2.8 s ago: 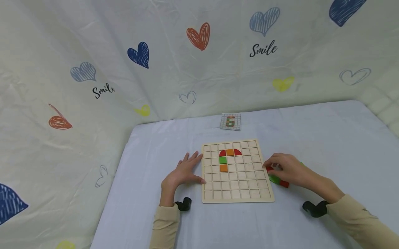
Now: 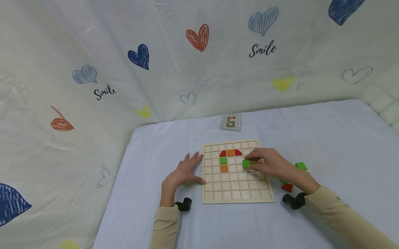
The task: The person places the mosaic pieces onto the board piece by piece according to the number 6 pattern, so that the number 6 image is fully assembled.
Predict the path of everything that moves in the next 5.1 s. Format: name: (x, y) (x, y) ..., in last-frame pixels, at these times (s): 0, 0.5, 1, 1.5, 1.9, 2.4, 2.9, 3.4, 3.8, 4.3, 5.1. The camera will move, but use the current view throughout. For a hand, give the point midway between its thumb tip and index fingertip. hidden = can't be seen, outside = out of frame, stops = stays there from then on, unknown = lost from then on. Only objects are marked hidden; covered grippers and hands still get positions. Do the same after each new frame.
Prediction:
green square tile: (247, 165) (237, 166) (232, 167) stops
red quarter-circle tile: (269, 167) (269, 167) (269, 167) (269, 167) (269, 167) (269, 167) (269, 167) (269, 167) (265, 165) (251, 164) (240, 167)
right hand: (252, 165) (243, 166) (238, 169) (239, 169) (252, 167) (269, 168) (273, 169) (274, 168) (269, 166) (256, 164) (243, 166)

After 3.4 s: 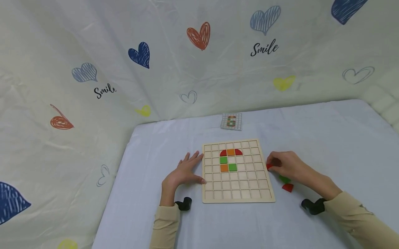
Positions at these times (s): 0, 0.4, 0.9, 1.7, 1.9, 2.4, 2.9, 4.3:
red quarter-circle tile: (269, 167) (266, 165) (252, 164) (241, 167) stops
right hand: (274, 168) (270, 166) (257, 164) (244, 166) (244, 165) (244, 166) (245, 168) (283, 172)

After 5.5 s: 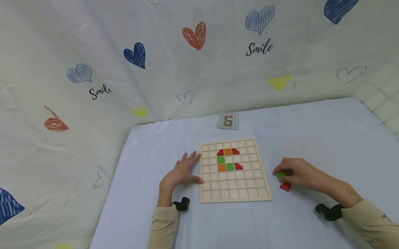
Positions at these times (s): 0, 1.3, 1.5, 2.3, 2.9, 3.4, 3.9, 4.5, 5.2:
green square tile: (281, 176) (258, 172) (253, 172) (239, 174) stops
right hand: (283, 178) (263, 173) (258, 174) (245, 176) (247, 175) (265, 176) (281, 177) (287, 170) (282, 172)

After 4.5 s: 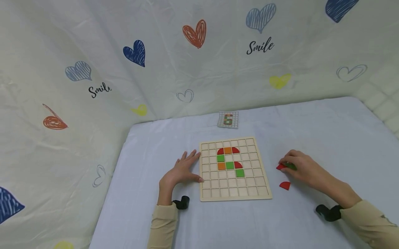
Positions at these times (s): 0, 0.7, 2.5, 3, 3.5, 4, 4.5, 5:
red quarter-circle tile: (281, 167) (276, 168) (241, 181) stops
right hand: (287, 169) (282, 171) (244, 183) (245, 183) (252, 181) (273, 182) (287, 186) (289, 187)

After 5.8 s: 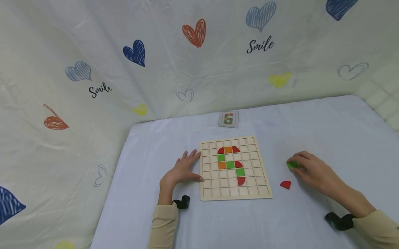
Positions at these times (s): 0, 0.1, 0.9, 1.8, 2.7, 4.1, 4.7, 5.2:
green square tile: (292, 165) (291, 165) (286, 168) (255, 173) (234, 181) stops
right hand: (297, 169) (297, 168) (289, 170) (262, 174) (239, 183) (264, 177) (283, 180) (290, 188)

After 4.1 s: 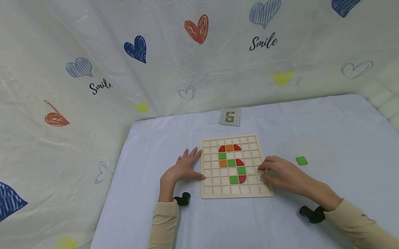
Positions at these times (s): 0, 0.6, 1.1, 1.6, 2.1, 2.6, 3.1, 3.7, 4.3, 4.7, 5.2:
red quarter-circle tile: hidden hidden (287, 183) (284, 180) (274, 174) (259, 172) (242, 173) (226, 178) stops
right hand: (266, 176) (284, 179) (291, 187) (288, 185) (279, 176) (262, 174) (246, 174) (228, 178) (226, 182) (228, 182) (238, 176)

